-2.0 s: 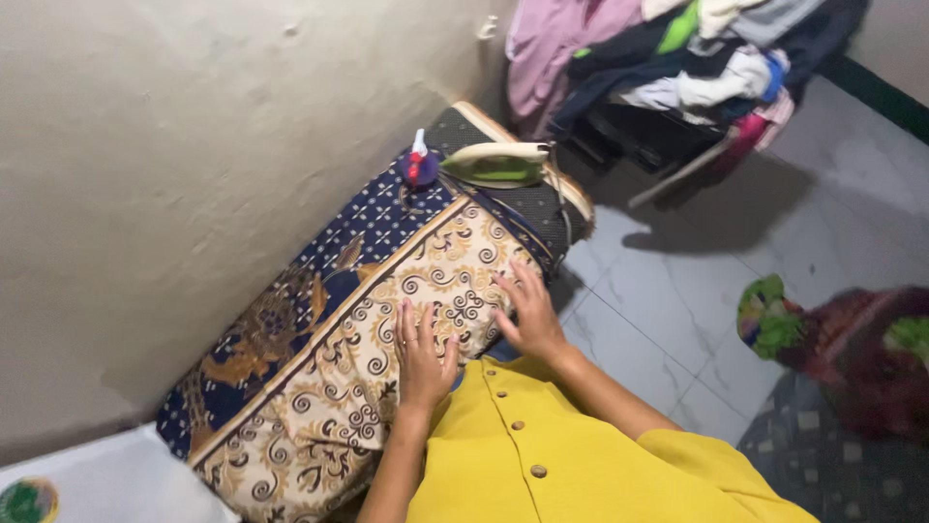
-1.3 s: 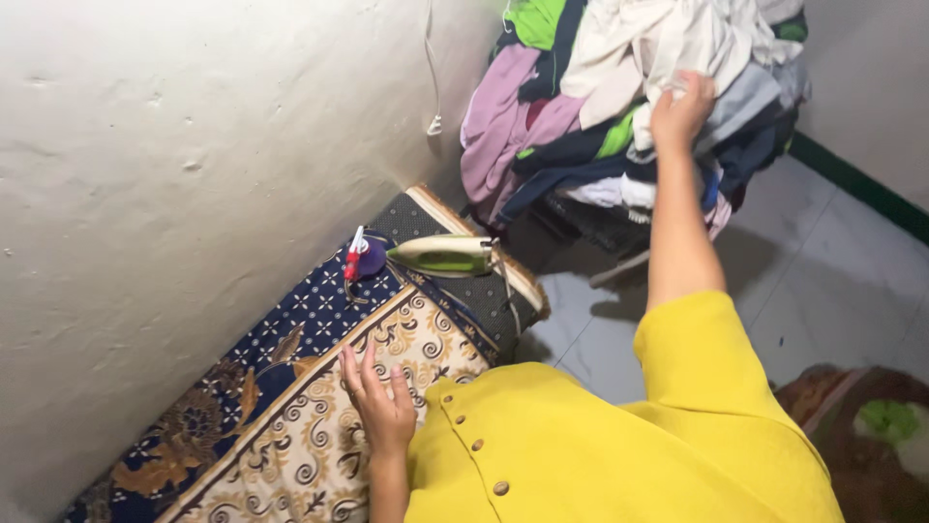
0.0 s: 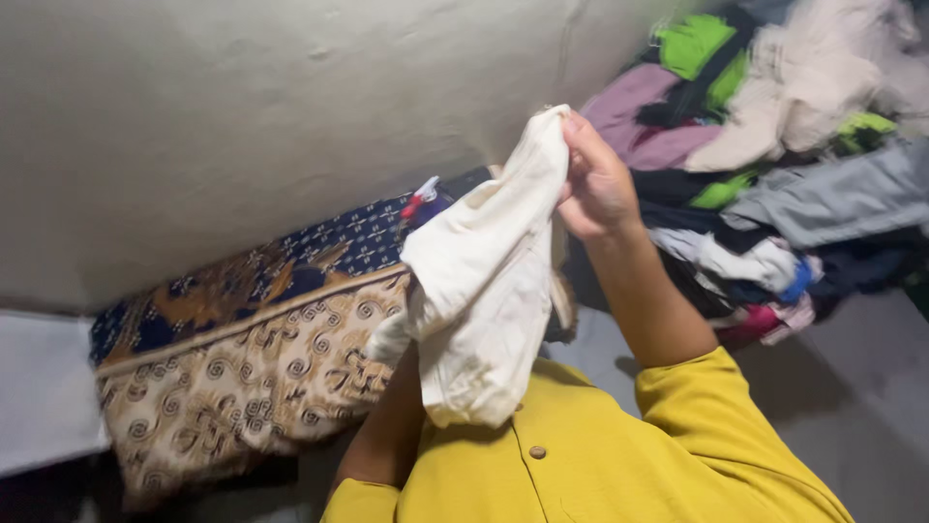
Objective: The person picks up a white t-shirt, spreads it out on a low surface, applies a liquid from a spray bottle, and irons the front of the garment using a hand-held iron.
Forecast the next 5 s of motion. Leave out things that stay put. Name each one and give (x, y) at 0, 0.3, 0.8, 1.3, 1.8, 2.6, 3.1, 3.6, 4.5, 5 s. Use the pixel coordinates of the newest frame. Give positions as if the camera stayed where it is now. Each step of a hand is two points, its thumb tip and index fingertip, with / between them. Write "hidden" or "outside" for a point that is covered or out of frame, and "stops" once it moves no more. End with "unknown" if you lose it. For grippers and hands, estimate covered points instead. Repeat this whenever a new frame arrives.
white dinosaur-print t-shirt: (482, 276) (364, 307) (275, 300) (326, 302) (333, 272) (332, 346) (356, 308) (261, 326) (321, 318) (320, 322)
left hand: (486, 269)/(483, 234) (317, 269)/(342, 259) (155, 305)/(194, 282) (375, 367)/(398, 353) (279, 254)/(301, 238) (164, 323)/(189, 305) (231, 324)/(267, 313) outside (273, 410)/(260, 405) (285, 459)/(256, 426)
right hand: (574, 119)/(550, 114) (388, 290)/(384, 233) (356, 244)/(351, 230) (310, 258)/(304, 248) (358, 268)/(351, 259) (435, 318)/(421, 318) (514, 191)/(496, 178) (516, 224)/(508, 220) (420, 361)/(423, 347) (440, 373)/(437, 360)

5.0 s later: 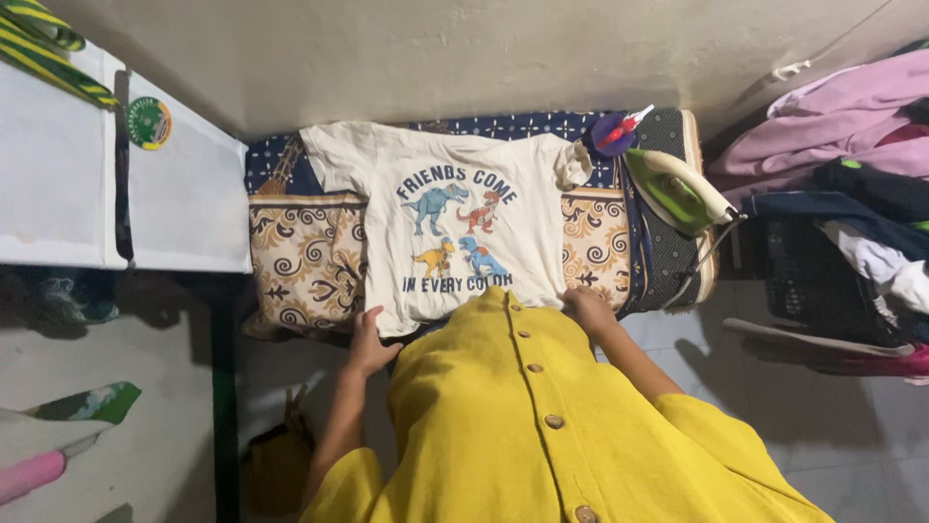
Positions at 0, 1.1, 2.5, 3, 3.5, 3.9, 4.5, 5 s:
white dinosaur-print t-shirt: (459, 225) (508, 209) (497, 220) (498, 218) (506, 220) (505, 219) (448, 290) (503, 356)
left hand: (399, 344)/(380, 307) (273, 184)/(269, 149) (573, 343)/(584, 326) (409, 300)/(384, 296) (397, 307)/(398, 315) (330, 246)/(329, 245) (268, 332)/(221, 303) (234, 302)/(236, 277)
right hand: (564, 310)/(563, 297) (771, 131)/(752, 125) (615, 258)/(587, 260) (572, 290)/(604, 280) (613, 274)/(616, 274) (725, 208)/(718, 222) (801, 257)/(822, 237) (844, 271)/(832, 272)

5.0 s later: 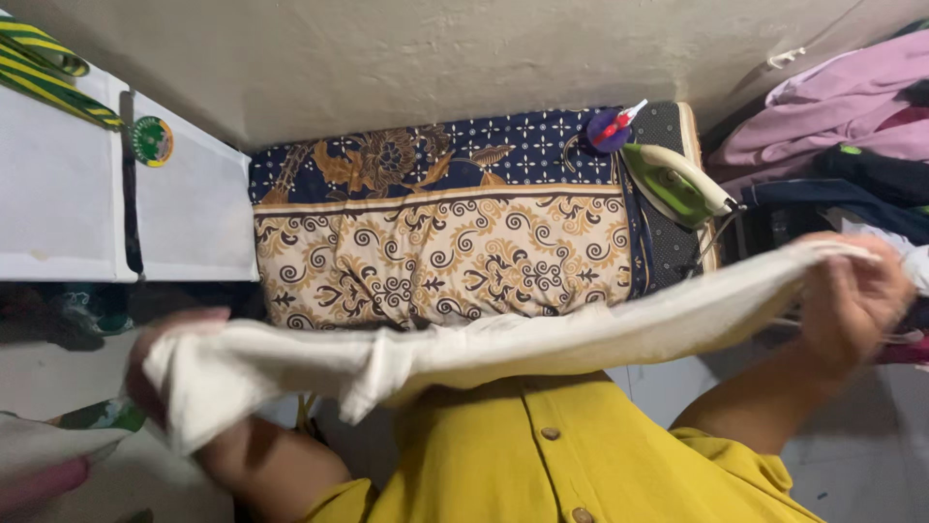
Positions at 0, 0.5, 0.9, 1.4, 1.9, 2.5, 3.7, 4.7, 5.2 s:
white dinosaur-print t-shirt: (486, 349) (479, 227) (492, 130) (495, 210) (501, 274) (494, 250) (469, 264) (441, 305) (445, 296)
left hand: (226, 303)/(229, 279) (343, 120)/(352, 120) (223, 9)/outside (310, 338)/(330, 332) (410, 393)/(409, 395) (420, 250)/(422, 250) (337, 229)/(343, 210) (326, 335)/(317, 323) (282, 323)/(266, 304)
right hand: (826, 257)/(814, 258) (615, 135)/(615, 143) (751, 27)/(746, 34) (684, 283)/(675, 277) (616, 367)/(611, 361) (578, 175)/(586, 180) (601, 232)/(590, 232) (509, 259)/(522, 270) (589, 228)/(586, 227)

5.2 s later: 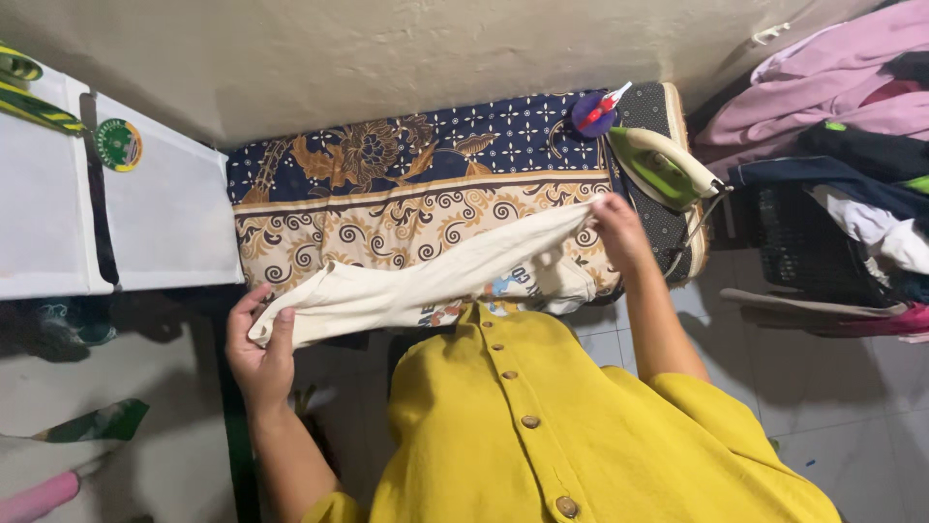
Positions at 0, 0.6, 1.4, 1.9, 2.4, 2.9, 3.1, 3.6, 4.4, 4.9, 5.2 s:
white dinosaur-print t-shirt: (450, 276) (460, 278) (451, 277) (458, 284) (460, 343) (491, 241) (482, 245) stops
left hand: (286, 309)/(269, 290) (287, 305)/(269, 285) (281, 288)/(268, 271) (279, 301)/(271, 282) (234, 323)/(242, 318) (368, 135)/(362, 127) (364, 181)/(355, 163) (430, 308)/(386, 298) (417, 323)/(402, 313) (399, 326)/(390, 315) (406, 324)/(382, 314)
right hand: (593, 203)/(590, 202) (625, 220)/(596, 217) (604, 280)/(597, 240) (645, 250)/(651, 233) (724, 296)/(725, 291) (600, 145)/(604, 143) (601, 178)/(615, 169) (576, 273)/(596, 266) (562, 286)/(562, 287) (572, 277)/(574, 269) (590, 276)/(609, 272)

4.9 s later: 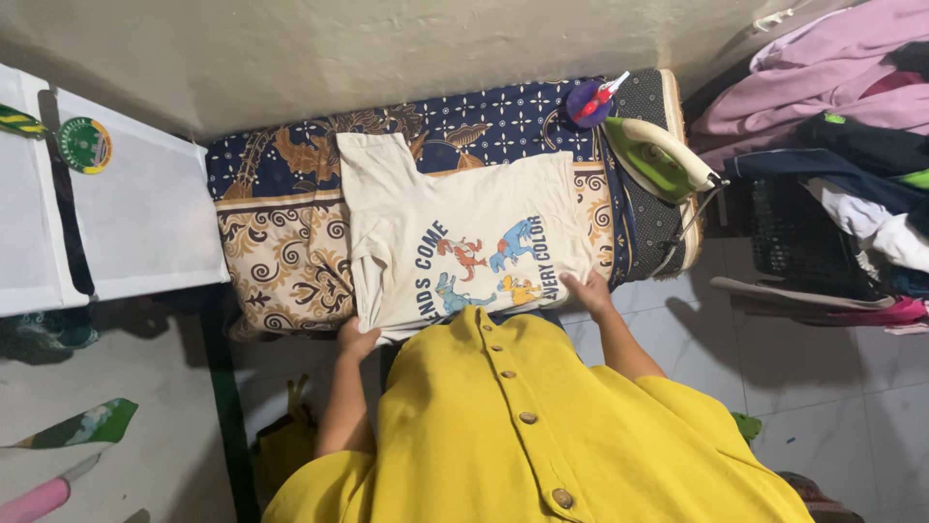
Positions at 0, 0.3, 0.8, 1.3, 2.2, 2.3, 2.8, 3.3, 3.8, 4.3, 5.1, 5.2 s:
purple spray bottle with red nozzle: (591, 102) (591, 102) (591, 102) (591, 102) (610, 125) (630, 133) (524, 258) (589, 286) (664, 129) (683, 78) (671, 90) (671, 90)
left hand: (385, 325)/(375, 313) (392, 322)/(367, 312) (381, 193)/(362, 205) (350, 155)/(335, 152) (399, 209)/(388, 203) (380, 244)/(371, 240) (337, 296)/(330, 293) (342, 292)/(337, 288) (393, 246)/(388, 241) (402, 270)/(396, 264) (437, 285)/(426, 254) (434, 290)/(424, 258)
right hand: (559, 273)/(561, 264) (577, 271)/(596, 266) (567, 199)/(587, 180) (568, 155)/(578, 158) (635, 120)/(647, 113) (682, 119)/(704, 97) (497, 232)/(499, 216) (565, 250)/(568, 253) (691, 105)/(701, 101) (701, 66)/(708, 66) (680, 170)/(696, 153) (676, 186)/(695, 173)

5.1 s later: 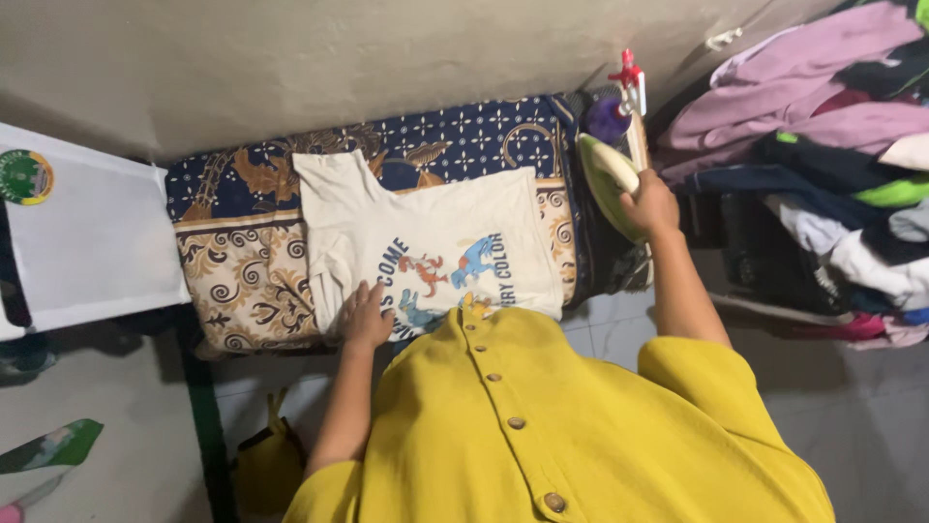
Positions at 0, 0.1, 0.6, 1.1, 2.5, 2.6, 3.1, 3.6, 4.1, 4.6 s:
white dinosaur-print t-shirt: (433, 250) (433, 250) (433, 250) (433, 250) (433, 250) (433, 250) (417, 260) (429, 260) stops
green and white iron: (611, 183) (610, 201) (510, 246) (529, 249) (535, 220) (532, 224) (486, 219) (464, 241) (475, 266) (451, 259)
left hand: (393, 314)/(380, 282) (389, 319)/(379, 286) (378, 319)/(362, 287) (378, 309)/(356, 287) (377, 311)/(355, 292) (374, 312)/(355, 297) (355, 299)/(344, 298) (364, 266)/(358, 258) (416, 209)/(418, 207) (404, 244)/(396, 220)
right hand: (625, 195)/(640, 178) (621, 213)/(638, 198) (522, 259)/(539, 245) (545, 251)/(565, 229) (548, 215)/(569, 197) (543, 215)/(567, 195) (503, 217)/(519, 204) (482, 243)/(500, 229) (494, 291)/(510, 275) (474, 274)/(490, 254)

